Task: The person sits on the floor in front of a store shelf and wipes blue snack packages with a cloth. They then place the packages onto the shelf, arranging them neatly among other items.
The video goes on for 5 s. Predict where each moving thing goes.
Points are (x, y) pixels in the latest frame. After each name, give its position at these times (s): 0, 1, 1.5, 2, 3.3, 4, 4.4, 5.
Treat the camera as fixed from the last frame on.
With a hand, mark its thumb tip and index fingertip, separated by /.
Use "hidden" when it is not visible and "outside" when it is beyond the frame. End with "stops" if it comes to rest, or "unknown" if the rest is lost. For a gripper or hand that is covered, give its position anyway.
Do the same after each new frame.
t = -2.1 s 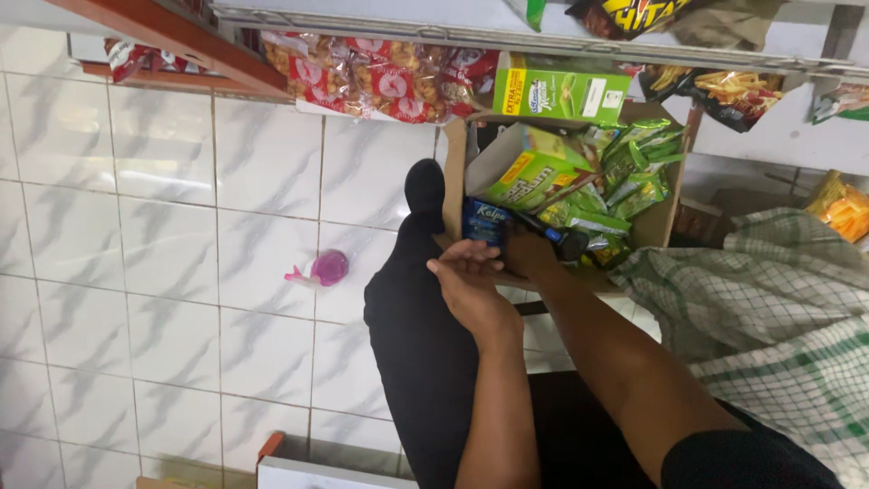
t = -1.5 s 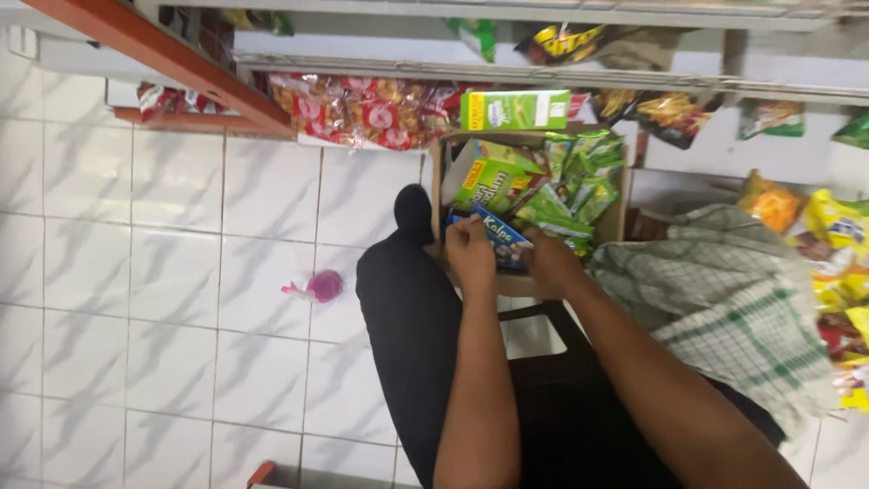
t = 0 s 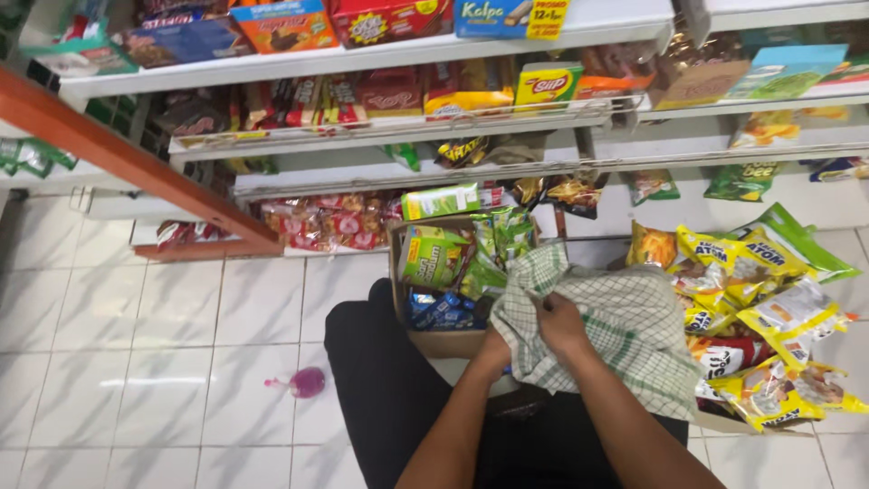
blue Kalpa wafer packet: (506, 367) hidden hidden hidden (526, 357) (468, 281) (462, 283) (508, 303)
left hand: (529, 321)/(523, 302) (532, 323)/(525, 296) (540, 326)/(527, 290) (550, 351)/(552, 333) (536, 336)/(544, 335) (478, 288)/(485, 283) (468, 287)/(468, 279) (514, 334)/(519, 315)
right hand: (532, 298)/(539, 307) (550, 288)/(537, 285) (535, 293)/(528, 285) (549, 296)/(548, 285) (562, 290)/(553, 274) (521, 327)/(522, 324) (527, 293)/(522, 288) (526, 299)/(526, 301)

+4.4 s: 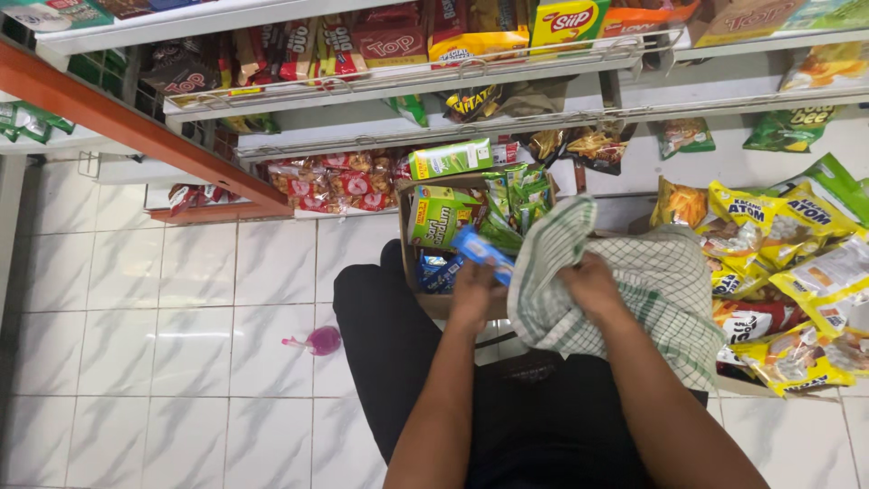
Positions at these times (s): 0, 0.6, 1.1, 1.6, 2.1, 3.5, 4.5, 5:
green and white checked cloth: (625, 292) (642, 302) (641, 305) (652, 302) (658, 305) (642, 304) (661, 296) (668, 292)
blue Kalpa wafer packet: (486, 257) (535, 277) (532, 309) (550, 304) (557, 305) (517, 257) (456, 264) (460, 267)
left hand: (493, 261)/(493, 252) (541, 309)/(548, 290) (551, 286)/(559, 290) (561, 294)/(568, 310) (568, 311)/(576, 314) (515, 271)/(531, 268) (436, 253)/(458, 254) (454, 250)/(465, 253)
right hand: (556, 267)/(550, 262) (555, 273)/(555, 275) (560, 271)/(553, 267) (574, 259)/(567, 274) (589, 254)/(590, 280) (532, 289)/(540, 299) (598, 250)/(612, 267) (557, 257)/(591, 224)

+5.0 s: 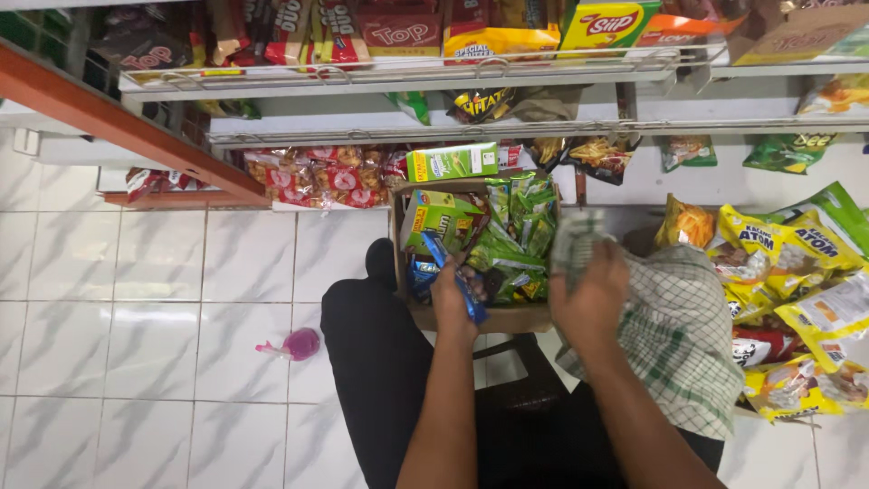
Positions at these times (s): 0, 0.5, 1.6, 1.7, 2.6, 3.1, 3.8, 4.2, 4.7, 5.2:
green and white checked cloth: (665, 312) (649, 329) stops
blue Kalpa wafer packet: (454, 277) (465, 276) (503, 281) (501, 281) (492, 277) (487, 283) (495, 273) (499, 266) (508, 267) (561, 237)
black handheld barcode scanner: (493, 282) (494, 281) (539, 271) (535, 269) (519, 279) (508, 292) hidden hidden hidden hidden
left hand: (449, 259)/(459, 261) (457, 263)/(467, 264) (498, 266)/(512, 261) (495, 272)/(510, 264) (495, 287)/(494, 265) (509, 281)/(498, 278) (497, 268)/(505, 263) (507, 282)/(510, 274) (509, 281)/(513, 285) (514, 280)/(519, 281)
right hand: (560, 274)/(600, 243) (500, 270)/(490, 280) (516, 289)/(520, 276) (525, 283)/(519, 270) (523, 314)/(538, 291) (518, 327)/(523, 307) (510, 313)/(508, 313) (518, 310)/(516, 301) (523, 304)/(522, 289) (565, 278)/(567, 260)

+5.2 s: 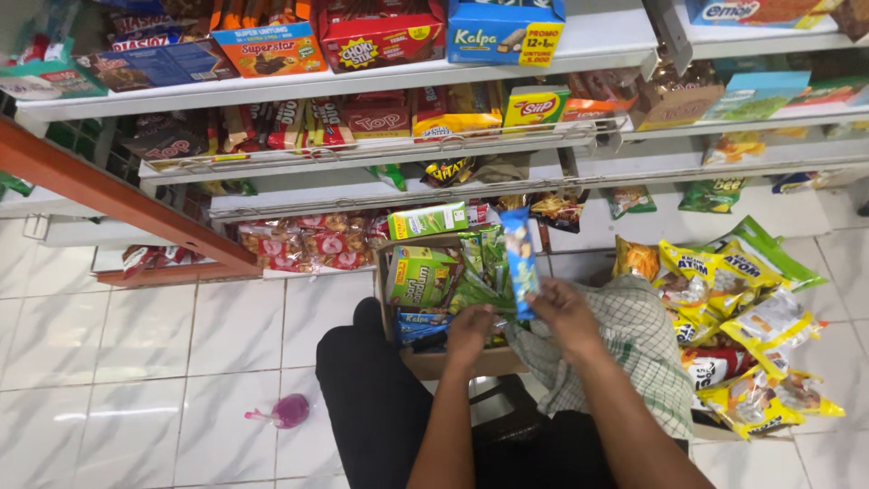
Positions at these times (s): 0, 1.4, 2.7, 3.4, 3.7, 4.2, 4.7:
blue Kalpa wafer packet: (520, 264) (524, 0) hidden hidden hidden hidden hidden
blue Kalpa display box: (505, 33) (500, 28) (502, 20) (500, 22) (502, 21) (499, 29) (497, 12)
left hand: (489, 309)/(493, 310) (499, 316)/(501, 318) (441, 32)/(449, 20) (472, 42)/(459, 39) (479, 35)/(455, 13) (477, 40)/(451, 9) (486, 54)/(469, 3)
right hand: (527, 296)/(528, 283) (520, 2)/outside outside (556, 32)/(555, 11) (551, 42)/(551, 7) (547, 51)/outside (532, 34)/outside

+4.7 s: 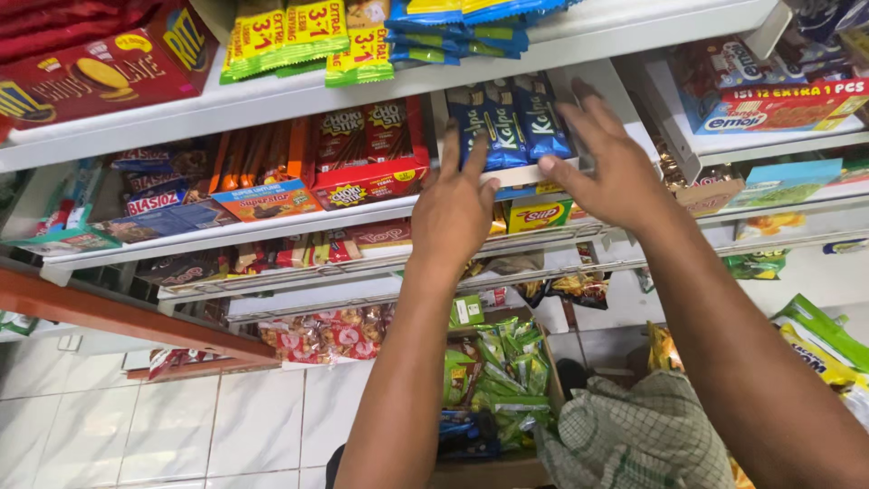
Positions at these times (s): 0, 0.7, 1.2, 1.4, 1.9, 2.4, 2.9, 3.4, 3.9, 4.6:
blue Kalpa wafer packet: hidden hidden hidden hidden hidden hidden hidden (460, 414) (431, 406) (478, 426)
bunch of blue Kalpa wafer packets: (459, 431) (459, 431) (459, 431) (459, 431) (459, 431) (446, 419) (460, 414) (490, 376) stops
blue Kalpa display box: (506, 136) (524, 178) hidden hidden hidden hidden hidden hidden hidden hidden
left hand: (496, 182)/(477, 134) (490, 283)/(472, 254) (432, 416)/(439, 416) (423, 407)/(430, 406) (409, 405)/(421, 406) (397, 411)/(420, 408) (398, 404)/(417, 403) (400, 398)/(420, 399) (399, 401)/(420, 402) (403, 391)/(421, 399)
right hand: (543, 164)/(567, 105) (592, 244)/(592, 226) (514, 402)/(508, 402) (501, 411)/(504, 410) (458, 412)/(459, 412) (461, 420)/(461, 419) (499, 424)/(491, 412) (474, 420)/(471, 418) (446, 392)/(447, 411) (483, 438)/(480, 426)

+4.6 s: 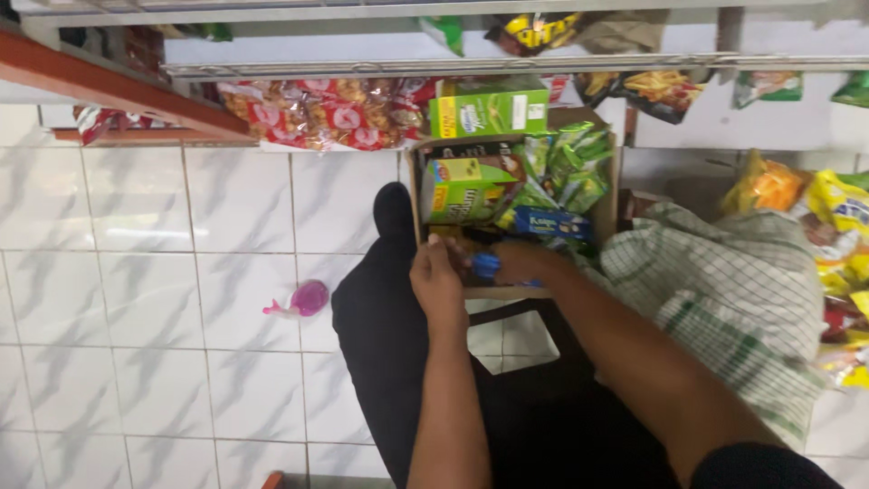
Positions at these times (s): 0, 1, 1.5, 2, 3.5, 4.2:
green and white checked cloth: (720, 302) (702, 321) (671, 326) (681, 321) (694, 344) (688, 344)
blue Kalpa wafer packet: (496, 268) (542, 257) (533, 277) (548, 332) (520, 315) (515, 316)
left hand: (432, 234)/(454, 245) (555, 271)/(551, 262) (549, 275)/(551, 257) (571, 292)/(581, 275) (519, 255)/(526, 250) (509, 254)/(528, 250)
right hand: (501, 281)/(497, 267) (585, 241)/(576, 235) (654, 278)/(636, 265) (590, 266)/(585, 266) (544, 316)/(547, 272) (535, 318)/(542, 265)

